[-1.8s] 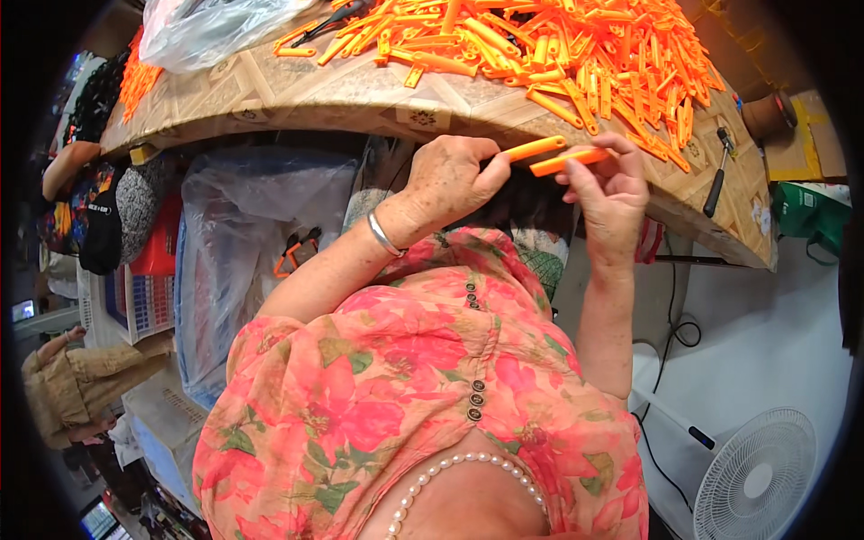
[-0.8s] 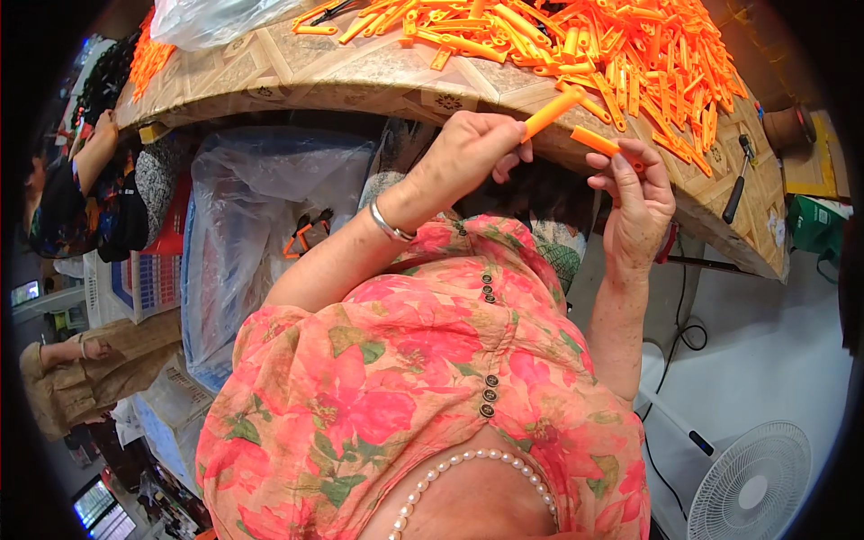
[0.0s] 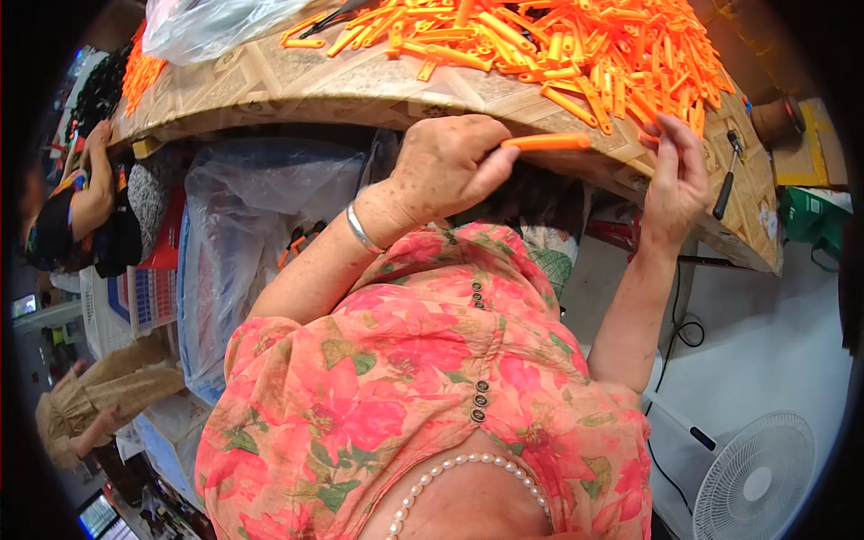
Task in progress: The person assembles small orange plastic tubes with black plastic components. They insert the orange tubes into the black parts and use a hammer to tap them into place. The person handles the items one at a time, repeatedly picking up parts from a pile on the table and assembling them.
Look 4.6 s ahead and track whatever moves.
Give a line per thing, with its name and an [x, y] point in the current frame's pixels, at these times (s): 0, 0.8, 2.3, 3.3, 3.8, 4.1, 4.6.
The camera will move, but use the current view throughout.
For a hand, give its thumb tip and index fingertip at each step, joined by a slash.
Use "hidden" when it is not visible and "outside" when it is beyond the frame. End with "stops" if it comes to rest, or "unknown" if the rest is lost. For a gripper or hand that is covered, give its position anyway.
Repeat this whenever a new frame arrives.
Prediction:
small hammer with black grip: [729, 173] [735, 167] [556, 147] [551, 146] [539, 153] [539, 155] [551, 142]
orange plastic handle half: [548, 143] [515, 104] [508, 104] stops
left hand: [511, 151]/[501, 146] [497, 118]/[503, 152] [495, 129]/[509, 143] [490, 123]/[502, 135] stops
right hand: [664, 133]/[655, 116] [724, 180]/[737, 168] [572, 203]/[573, 160] [567, 209]/[568, 164] [565, 210]/[560, 167] [563, 212]/[559, 168] [569, 209]/[568, 165]

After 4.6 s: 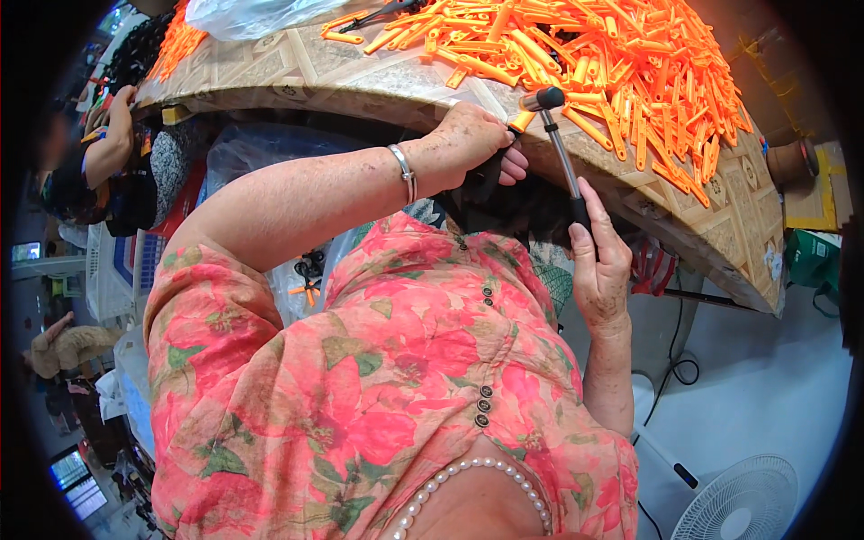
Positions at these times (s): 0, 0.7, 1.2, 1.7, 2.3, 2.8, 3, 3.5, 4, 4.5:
small hammer with black grip: [564, 158] [549, 170] [573, 162] [750, 219] [728, 218] stops
black plastic pasta server head: [489, 170] [488, 171] [491, 170] [483, 148] [498, 229] [504, 212] [483, 202] [487, 197] [487, 199] [493, 216]
orange plastic handle half: [525, 116] [530, 109] [528, 112] [522, 112] [571, 166] [574, 160] [544, 133] [534, 123] [531, 122] [556, 168]
orange plastic handle half: hidden hidden hidden hidden hidden hidden hidden hidden [668, 146] [564, 197]
left hand: [511, 135]/[520, 149] [512, 136]/[521, 148] [512, 135]/[520, 149] [509, 150]/[505, 152] [543, 203]/[545, 208] [536, 186]/[541, 164] [514, 161]/[521, 152] [513, 157]/[522, 146] [511, 159]/[520, 146] [525, 189]/[539, 179]
right hand: [576, 226]/[579, 183] [568, 229]/[572, 188] [574, 228]/[587, 188] [734, 251]/[750, 234] [577, 177]/[563, 146] [560, 166]/[544, 163] [610, 149]/[621, 144] [626, 144]/[631, 137] [648, 148]/[657, 147] [572, 203]/[567, 182]

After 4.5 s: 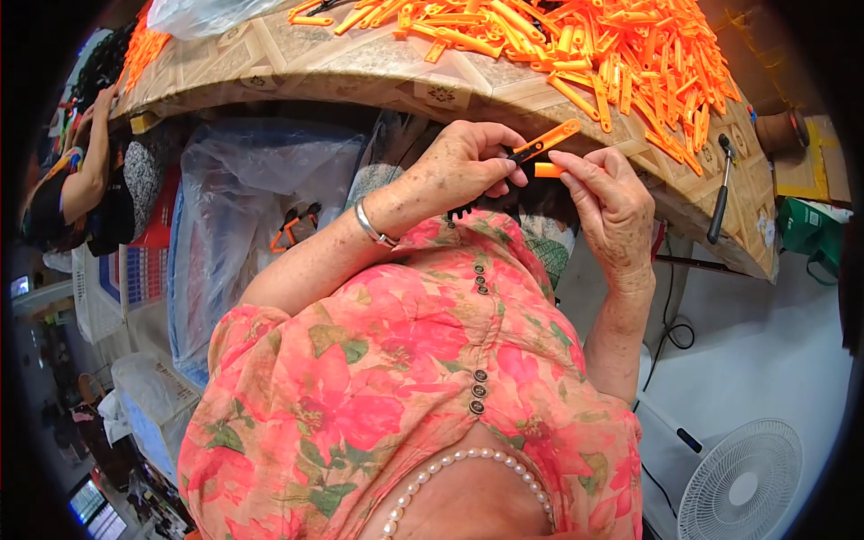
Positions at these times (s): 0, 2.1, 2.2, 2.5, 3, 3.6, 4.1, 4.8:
small hammer with black grip: [724, 188] [724, 188] [724, 188] [724, 188] [724, 188] [724, 188] [724, 188] [703, 151]
black plastic pasta server head: [483, 193] hidden hidden hidden hidden [453, 158] [473, 149] [477, 149]
orange plastic handle half: [547, 140] [539, 194] [538, 194] [536, 191] [536, 195] [526, 130] [519, 86] [514, 82]
orange plastic handle half: [558, 170] [540, 189] [539, 189] [537, 187] [537, 191] [526, 127] [519, 84] [514, 80]
left hand: [515, 163]/[529, 152] [515, 195]/[517, 181] [515, 196]/[518, 181] [512, 194]/[514, 180] [512, 193]/[507, 184] [480, 140]/[507, 139] [490, 121]/[498, 108] [492, 121]/[503, 110]
right hand: [566, 176]/[560, 154] [533, 200]/[537, 174] [532, 201]/[536, 175] [535, 193]/[537, 172] [528, 195]/[533, 192] [534, 140]/[528, 120] [634, 137]/[642, 106] [687, 183]/[690, 158]

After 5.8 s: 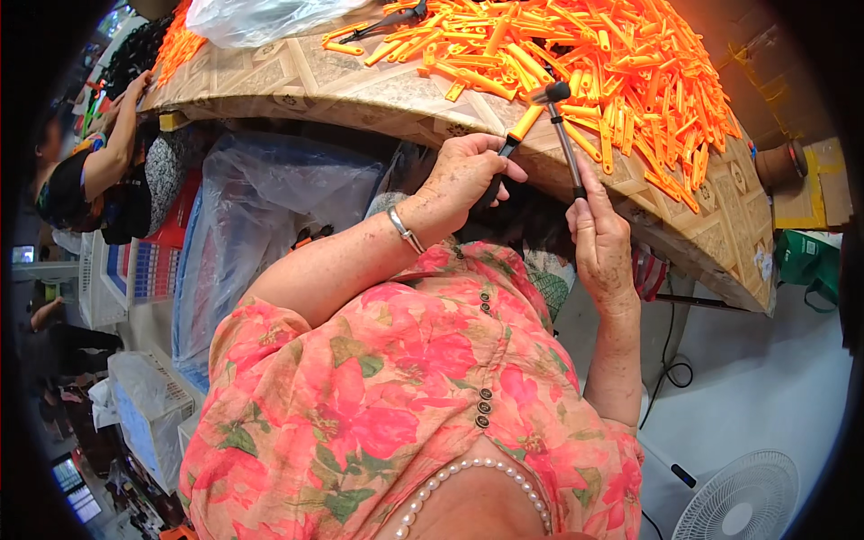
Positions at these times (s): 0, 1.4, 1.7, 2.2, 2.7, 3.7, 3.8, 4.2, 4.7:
small hammer with black grip: [568, 153] [548, 168] [556, 158] [553, 163] [546, 161] [543, 159] [562, 156] [595, 167] [639, 145]
black plastic pasta server head: [491, 182] [492, 176] [493, 177] [493, 176] [494, 175] [493, 175] [494, 177] [486, 177] [509, 229]
orange plastic handle half: [528, 120] [522, 120] [523, 118] [523, 119] [519, 118] [518, 115] [523, 115] [520, 111] [596, 177]
orange plastic handle half: [528, 119] [522, 118] [523, 117] [523, 117] [519, 116] [518, 114] [523, 114] [520, 110] [596, 175]
left hand: [506, 157]/[517, 151] [504, 151]/[514, 152] [504, 151]/[514, 152] [505, 149]/[513, 150] [505, 149]/[514, 151] [506, 149]/[514, 151] [506, 149]/[514, 152] [500, 151]/[508, 152] [540, 200]/[554, 209]
right hand: [574, 207]/[574, 161] [564, 212]/[563, 167] [565, 209]/[564, 165] [568, 213]/[567, 167] [564, 207]/[563, 162] [563, 207]/[560, 162] [569, 207]/[568, 161] [587, 210]/[590, 174] [597, 183]/[600, 160]

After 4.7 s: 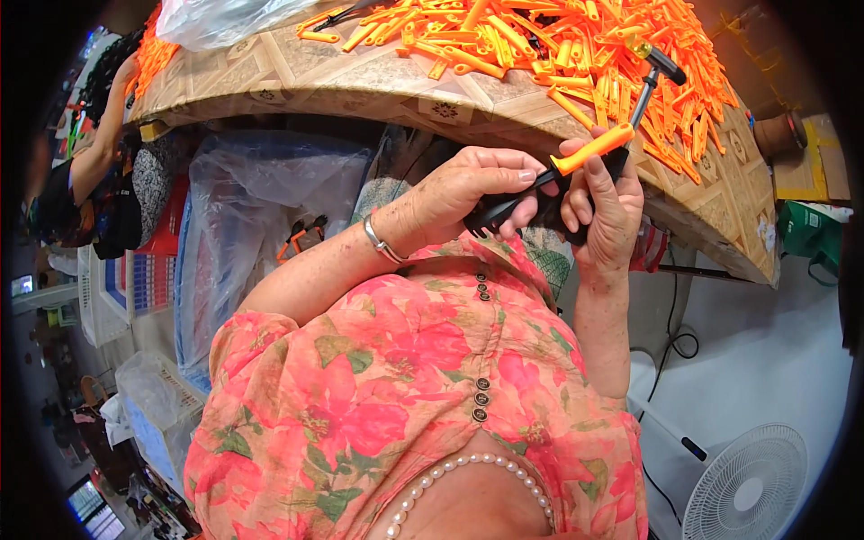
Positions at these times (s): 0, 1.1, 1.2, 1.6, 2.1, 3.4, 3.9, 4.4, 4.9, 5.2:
small hammer with black grip: [637, 115] [530, 140] [570, 128] [726, 208] [733, 184] [724, 182] stops
black plastic pasta server head: [504, 209] [457, 171] [442, 170] [275, 222] hidden hidden hidden hidden hidden hidden
orange plastic handle half: [593, 150] [490, 101] [466, 97] [256, 215] hidden hidden hidden hidden hidden hidden
orange plastic handle half: [593, 147] [490, 101] [466, 97] [256, 215] hidden hidden hidden hidden hidden hidden
black plastic pasta server head: [355, 9] [355, 9] [355, 9] [355, 9] [355, 9] [534, 62] [559, 80] [509, 68] [491, 71] [497, 80]
orange plastic handle half: hidden hidden hidden hidden hidden hidden hidden [605, 116] [613, 117] [551, 152]
left hand: [535, 177]/[550, 185] [474, 129]/[486, 147] [450, 129]/[465, 144] [256, 211]/[268, 208] [319, 56]/[307, 38] [532, 64]/[544, 62] [560, 86]/[568, 80] [503, 69]/[520, 71] [505, 91]/[523, 84] [519, 102]/[532, 92]
right hand: [595, 156]/[596, 131] [544, 180]/[546, 138] [576, 174]/[586, 133] [711, 200]/[724, 191] [711, 168]/[725, 162] [352, 385]/[313, 363] [339, 436]/[299, 423] [607, 116]/[612, 108] [612, 117]/[610, 100] [557, 159]/[556, 130]

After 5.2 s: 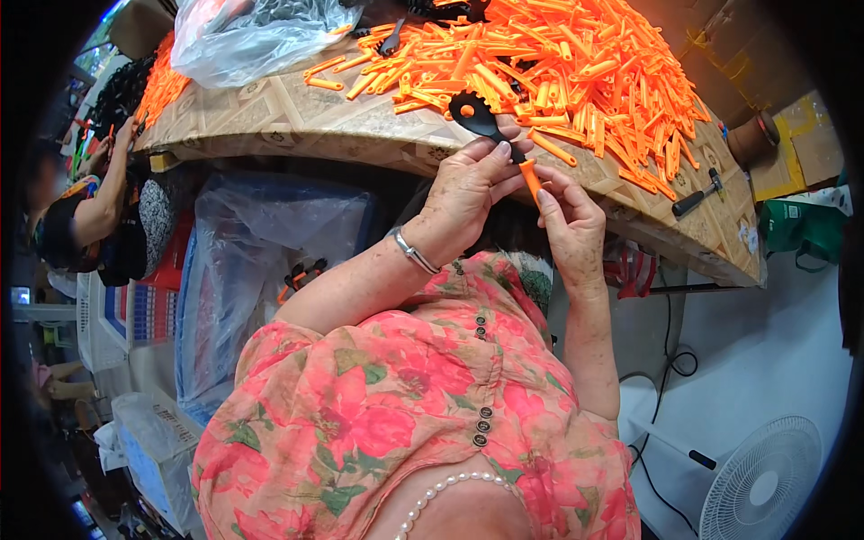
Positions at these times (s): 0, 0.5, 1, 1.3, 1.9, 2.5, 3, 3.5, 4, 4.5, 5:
black plastic pasta server head: [485, 124] [486, 130] [485, 132] [483, 146] [486, 153] [490, 153] [504, 148] [483, 227] [471, 260] [462, 235] [463, 247]
orange plastic handle half: [535, 186] [550, 191] [565, 192] [569, 204] [551, 202] [554, 211] [560, 215] [553, 246] [533, 251] [528, 205] [525, 220]
left hand: [504, 143]/[515, 133] [507, 151]/[520, 144] [515, 154]/[531, 149] [524, 162]/[538, 162] [522, 171]/[532, 164] [530, 185]/[541, 178] [539, 188]/[550, 185] [525, 187]/[539, 249] [506, 245]/[523, 257] [492, 213]/[513, 209] [495, 230]/[511, 224]
right hand: [540, 192]/[538, 166] [552, 197]/[552, 176] [554, 198]/[560, 175] [552, 198]/[561, 183] [546, 204]/[552, 180] [545, 206]/[551, 192] [547, 202]/[556, 204] [549, 242]/[556, 234] [533, 260]/[532, 245] [530, 218]/[522, 204] [533, 218]/[517, 199]

